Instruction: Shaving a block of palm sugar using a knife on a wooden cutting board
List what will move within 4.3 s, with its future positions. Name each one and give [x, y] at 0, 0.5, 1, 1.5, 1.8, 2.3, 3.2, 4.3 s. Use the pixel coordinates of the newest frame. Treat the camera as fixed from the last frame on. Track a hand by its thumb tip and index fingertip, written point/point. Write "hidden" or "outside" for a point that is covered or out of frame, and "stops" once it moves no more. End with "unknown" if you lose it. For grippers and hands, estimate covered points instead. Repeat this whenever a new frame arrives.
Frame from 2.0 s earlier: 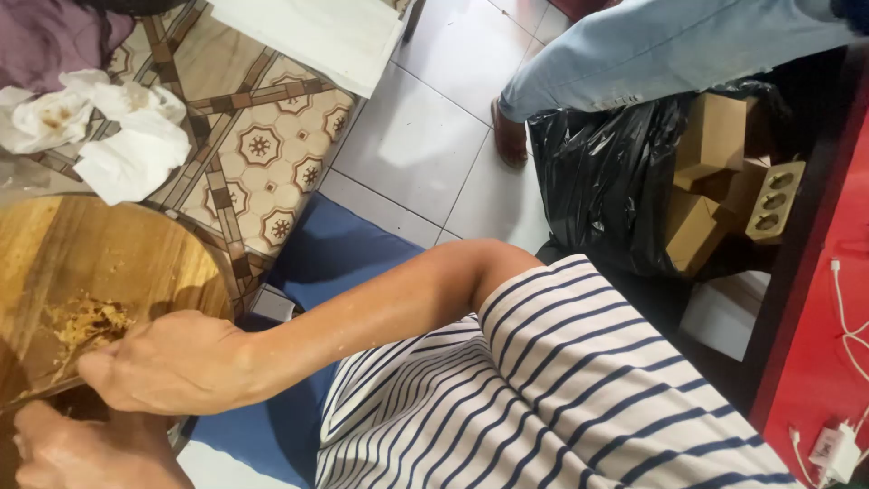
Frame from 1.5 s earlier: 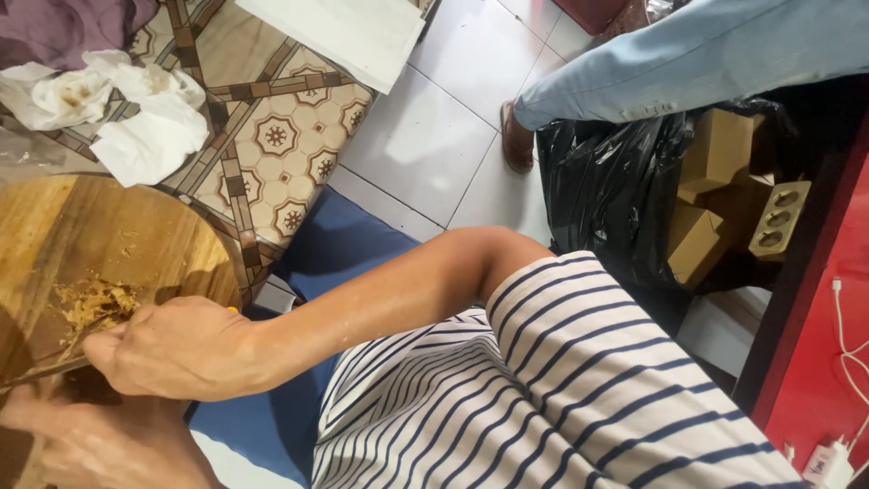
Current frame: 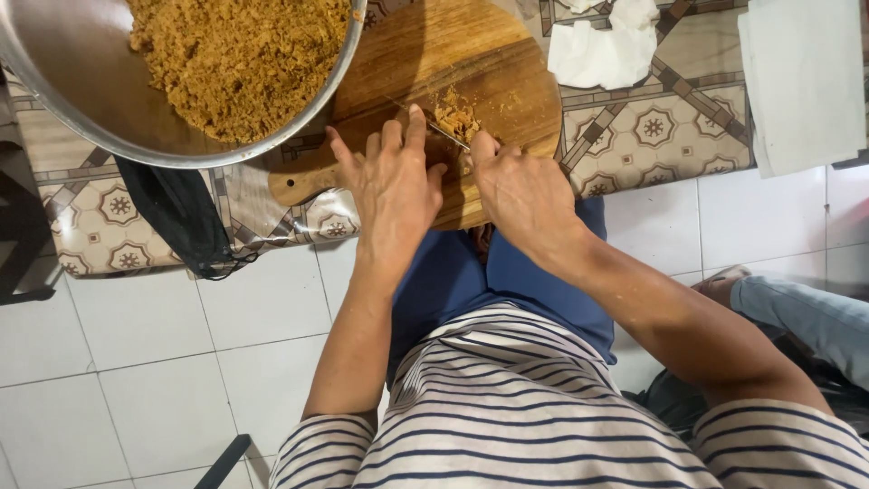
left hand: [441, 170]/[417, 111] [442, 170]/[406, 98] [442, 166]/[414, 113] [440, 170]/[399, 107] [442, 171]/[405, 115] [443, 169]/[416, 110] [443, 168]/[400, 114] [440, 169]/[399, 117]
right hand: [493, 161]/[494, 162] [481, 155]/[501, 161] [488, 161]/[497, 163] [484, 154]/[502, 159] [474, 161]/[493, 165] [485, 155]/[497, 164] [473, 157]/[495, 160] [469, 161]/[493, 168]

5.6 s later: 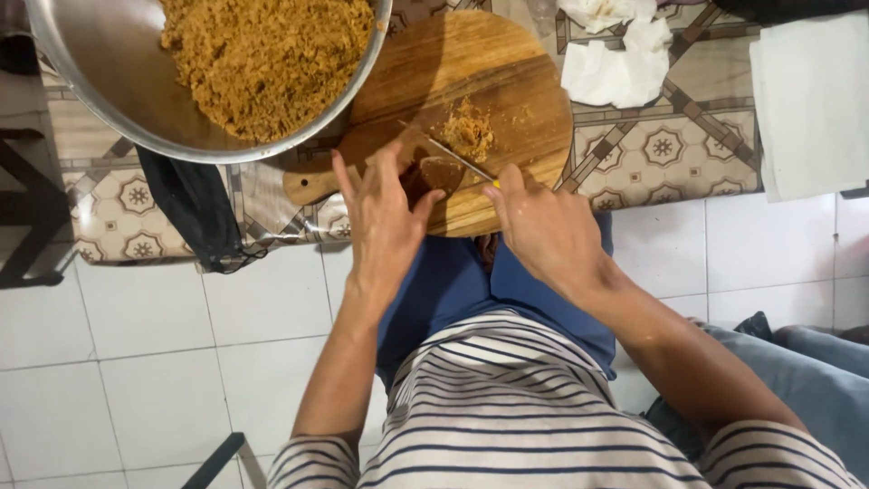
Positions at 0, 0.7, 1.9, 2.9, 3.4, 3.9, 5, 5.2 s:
small knife with yellow handle: [477, 170] [463, 171] [458, 167] [453, 168] [454, 166] [468, 166] stops
right hand: [489, 195]/[514, 198] [473, 186]/[498, 196] [469, 182]/[493, 188] [466, 183]/[489, 188] [468, 179]/[493, 185] [478, 184]/[504, 189] [479, 183]/[499, 188] [488, 189]/[508, 189]

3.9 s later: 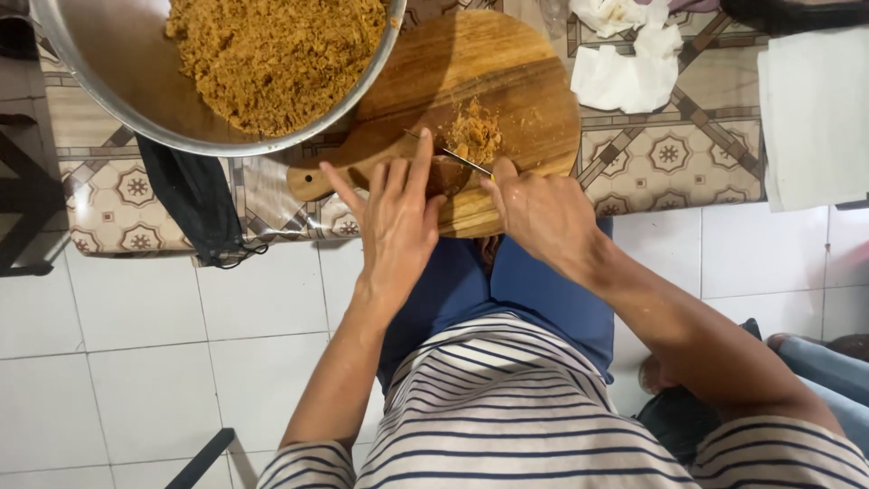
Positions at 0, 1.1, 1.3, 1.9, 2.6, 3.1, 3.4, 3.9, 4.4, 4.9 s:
small knife with yellow handle: [477, 167] [474, 168] [481, 168] [469, 163] [474, 165] [469, 166] [468, 163] [472, 164] [483, 175] [498, 189]
brown block of palm sugar: [448, 175] [452, 177] [451, 173] [445, 174] [447, 175] [445, 180] [445, 175] [448, 176] [446, 178] [430, 177]
left hand: [437, 198]/[424, 136] [438, 200]/[432, 139] [440, 198]/[431, 131] [439, 198]/[416, 135] [437, 200]/[427, 149] [437, 196]/[419, 130] [436, 196]/[422, 130] [442, 197]/[431, 134] [441, 202]/[435, 153] [434, 196]/[415, 160]
right hand: [487, 185]/[512, 191] [488, 184]/[507, 190] [497, 190]/[516, 191] [484, 183]/[508, 193] [489, 178]/[512, 186] [482, 186]/[507, 180] [481, 186]/[507, 184] [485, 184]/[508, 186] [495, 196]/[519, 195] [509, 212]/[532, 217]

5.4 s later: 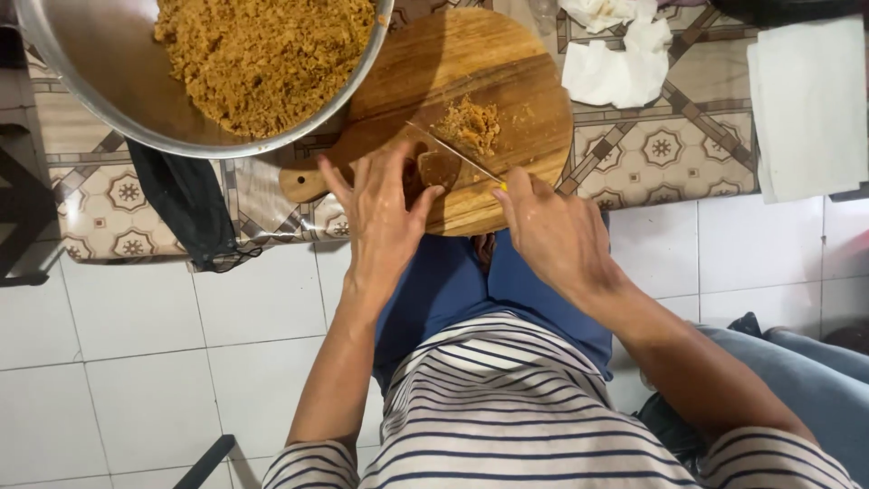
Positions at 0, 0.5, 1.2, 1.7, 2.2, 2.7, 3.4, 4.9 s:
small knife with yellow handle: [483, 170] [456, 173] [464, 168] [479, 168] [449, 166] [459, 164] [478, 173] [463, 162]
left hand: [439, 191]/[410, 141] [441, 190]/[413, 137] [436, 193]/[421, 131] [435, 188]/[426, 118] [437, 190]/[405, 135] [438, 190]/[421, 127] [438, 190]/[433, 124] [436, 191]/[399, 130]
right hand: [495, 195]/[521, 202] [478, 187]/[501, 194] [478, 186]/[503, 192] [489, 189]/[511, 192] [461, 179]/[487, 187] [468, 180]/[493, 188] [485, 195]/[509, 204] [478, 176]/[496, 186]

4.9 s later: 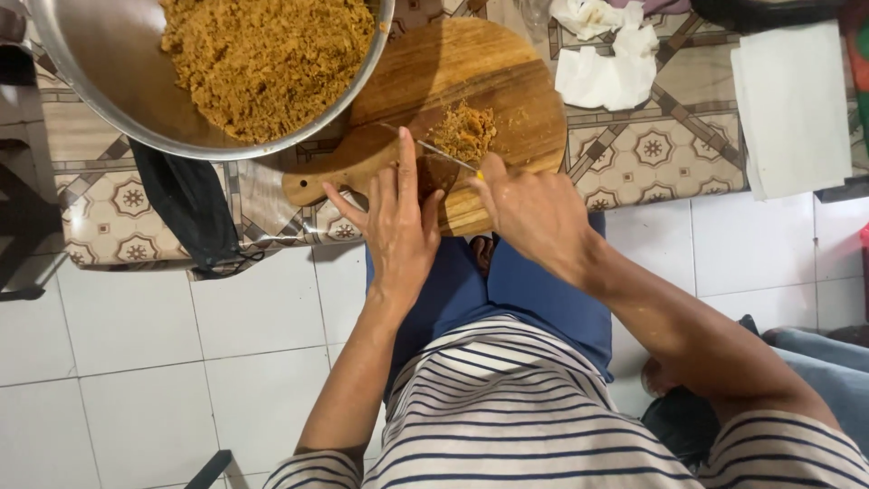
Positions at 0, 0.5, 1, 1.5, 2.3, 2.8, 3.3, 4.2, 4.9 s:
left hand: [437, 193]/[402, 134] [437, 190]/[394, 140] [437, 193]/[398, 140] [432, 197]/[402, 140] [438, 192]/[410, 136] [440, 194]/[416, 138] [430, 192]/[408, 123] [433, 194]/[426, 137] [431, 191]/[410, 130]
right hand: [478, 177]/[496, 188] [459, 183]/[484, 184] [462, 186]/[488, 185] [467, 181]/[495, 183] [480, 180]/[489, 179] [481, 184]/[498, 190] [481, 182]/[505, 196] [480, 184]/[504, 192] [463, 179]/[491, 185]

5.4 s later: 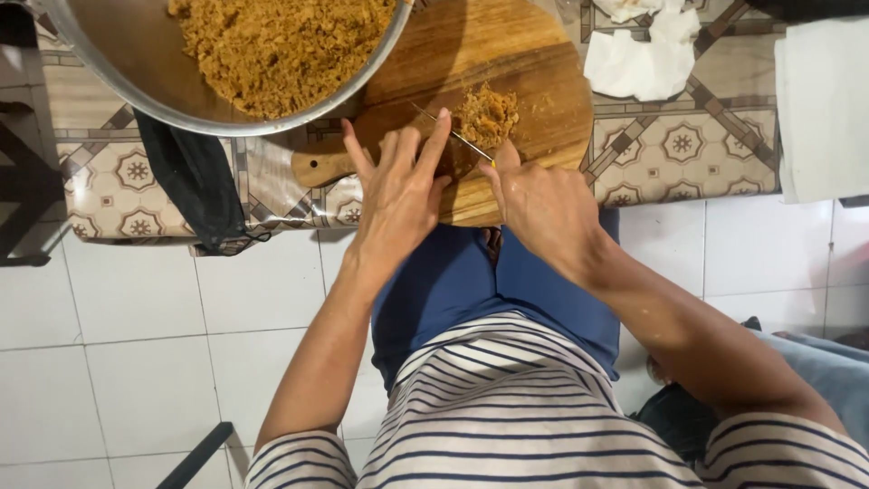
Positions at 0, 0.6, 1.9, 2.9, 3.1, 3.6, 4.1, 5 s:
small knife with yellow handle: [479, 151] [479, 152] [491, 156] [483, 157] [492, 164] [468, 151] [481, 157] [475, 153]
left hand: [443, 181]/[446, 117] [444, 176]/[432, 109] [446, 175]/[441, 96] [441, 181]/[452, 118] [444, 178]/[452, 116] [444, 176]/[418, 108] [442, 178]/[442, 114] [440, 176]/[434, 110]
right hand: [486, 170]/[516, 187] [486, 171]/[509, 183] [500, 179]/[523, 186] [489, 177]/[512, 185] [497, 186]/[520, 194] [471, 174]/[498, 181] [487, 178]/[510, 188] [479, 174]/[506, 182]

